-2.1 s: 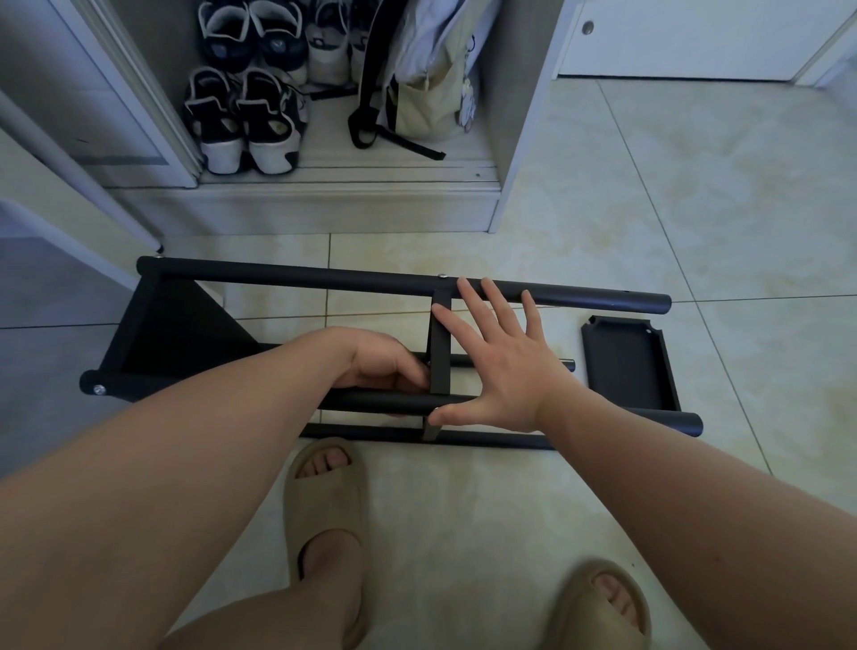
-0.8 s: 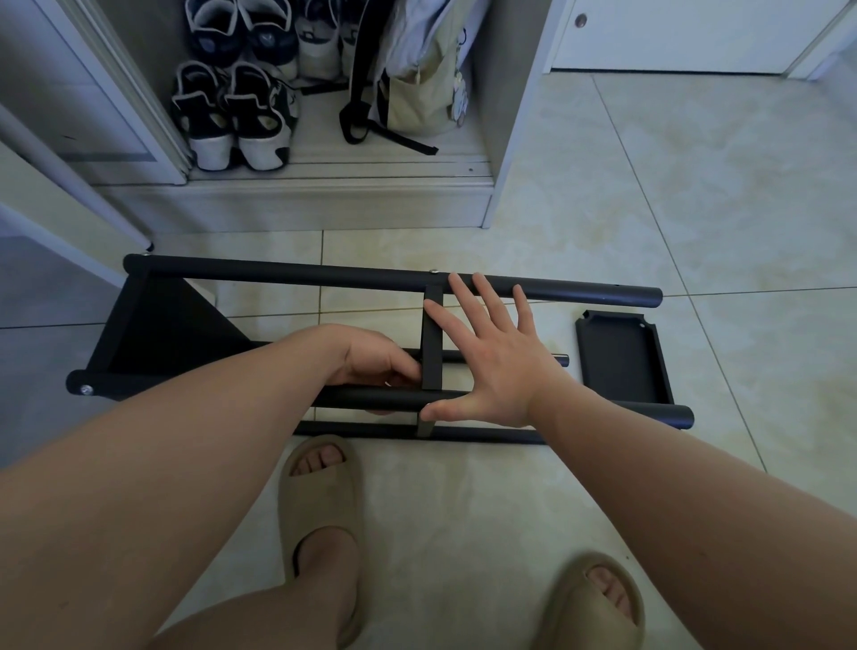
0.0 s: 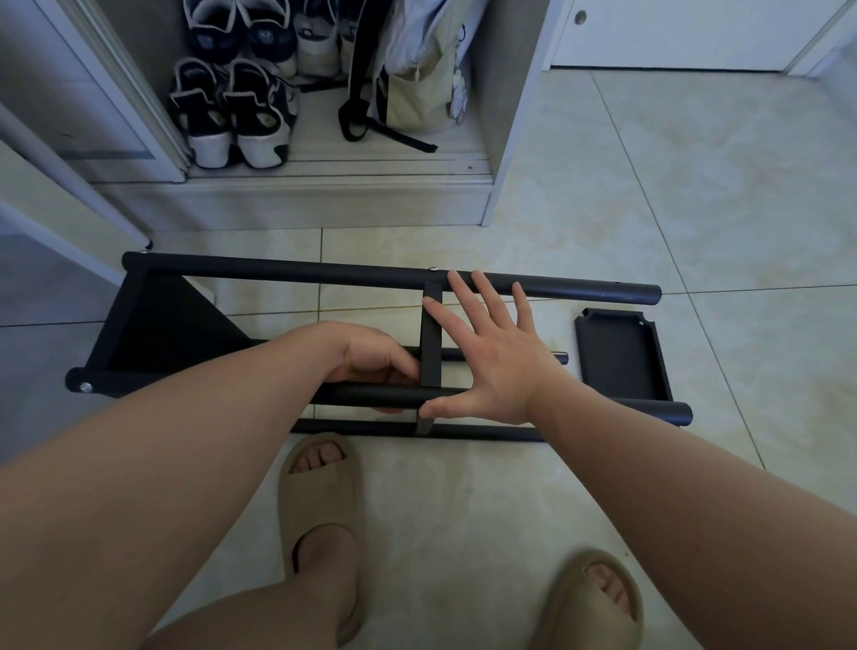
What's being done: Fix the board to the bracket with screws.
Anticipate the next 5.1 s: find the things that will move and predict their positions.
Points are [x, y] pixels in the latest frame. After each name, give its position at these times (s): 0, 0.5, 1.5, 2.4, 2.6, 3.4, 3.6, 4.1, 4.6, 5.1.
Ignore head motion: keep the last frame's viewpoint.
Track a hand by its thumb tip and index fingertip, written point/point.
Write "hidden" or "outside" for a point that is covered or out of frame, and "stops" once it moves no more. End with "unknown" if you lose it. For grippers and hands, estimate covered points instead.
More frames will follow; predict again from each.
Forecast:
black metal shelf rack: [430, 346] [431, 346] [430, 345] [430, 345] [431, 344] [475, 341] stops
left hand: [421, 389]/[433, 401] [424, 387]/[428, 399] [424, 387]/[426, 397] [418, 384]/[434, 396] [429, 381]/[431, 394] [470, 384]/[474, 392] [463, 384]/[468, 387] [465, 384]/[474, 383] stops
right hand: [418, 406]/[427, 295] [417, 407]/[428, 295] [418, 405]/[427, 294] [418, 404]/[427, 294] [419, 405]/[428, 294] [471, 403]/[464, 296] stops

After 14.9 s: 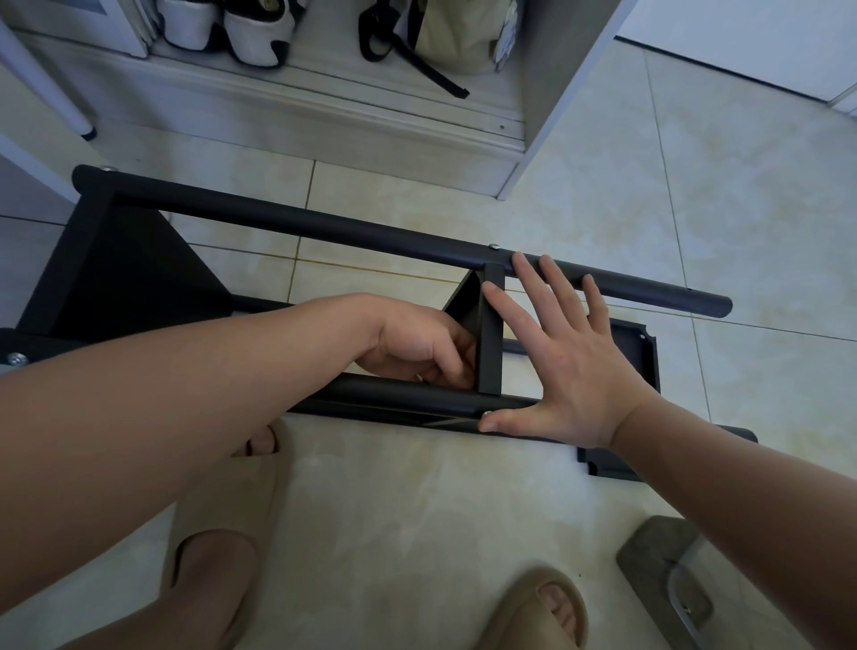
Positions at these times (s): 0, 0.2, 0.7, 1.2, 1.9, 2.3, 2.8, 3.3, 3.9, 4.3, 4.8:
left hand: [457, 393]/[484, 391] [469, 386]/[486, 393] [467, 388]/[480, 388] [468, 383]/[487, 383] [468, 387]/[482, 389] [467, 385]/[486, 384] [470, 391]/[483, 397] [466, 385]/[482, 385] [467, 387]/[479, 390] [466, 384]/[484, 385] [474, 380]/[489, 392]

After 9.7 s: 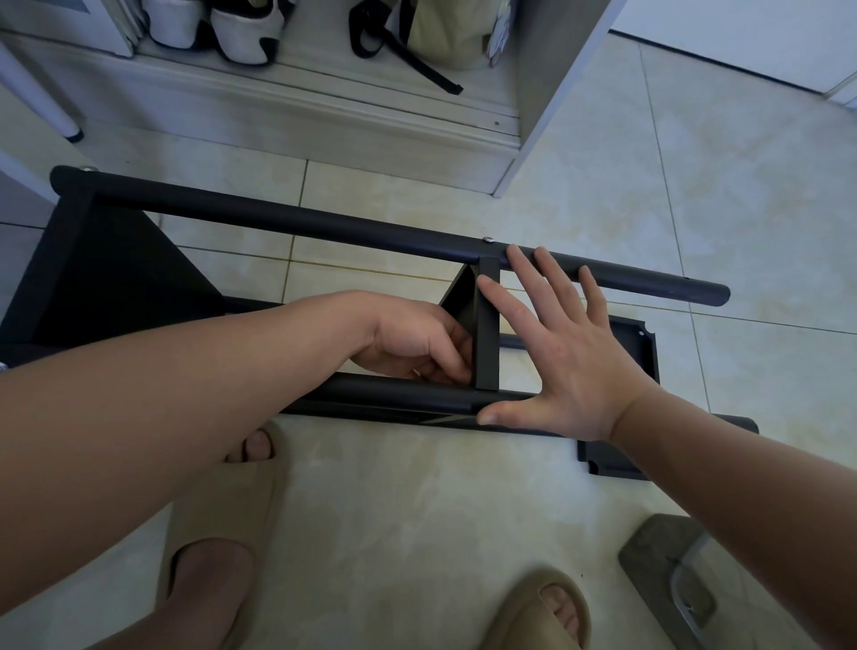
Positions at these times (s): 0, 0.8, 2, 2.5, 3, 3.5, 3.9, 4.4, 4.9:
left hand: [460, 382]/[479, 381] [466, 386]/[479, 393] [458, 387]/[482, 381] [463, 383]/[477, 388] [462, 380]/[478, 378] [458, 382]/[480, 378] [463, 381]/[477, 388] [462, 379]/[478, 379] [450, 380]/[403, 399]
right hand: [470, 411]/[481, 277] [470, 411]/[482, 278] [471, 410]/[482, 276] [471, 410]/[482, 276] [470, 408]/[481, 275] [470, 409]/[481, 275] [471, 409]/[482, 275] [473, 406]/[482, 276] [485, 441]/[500, 320]

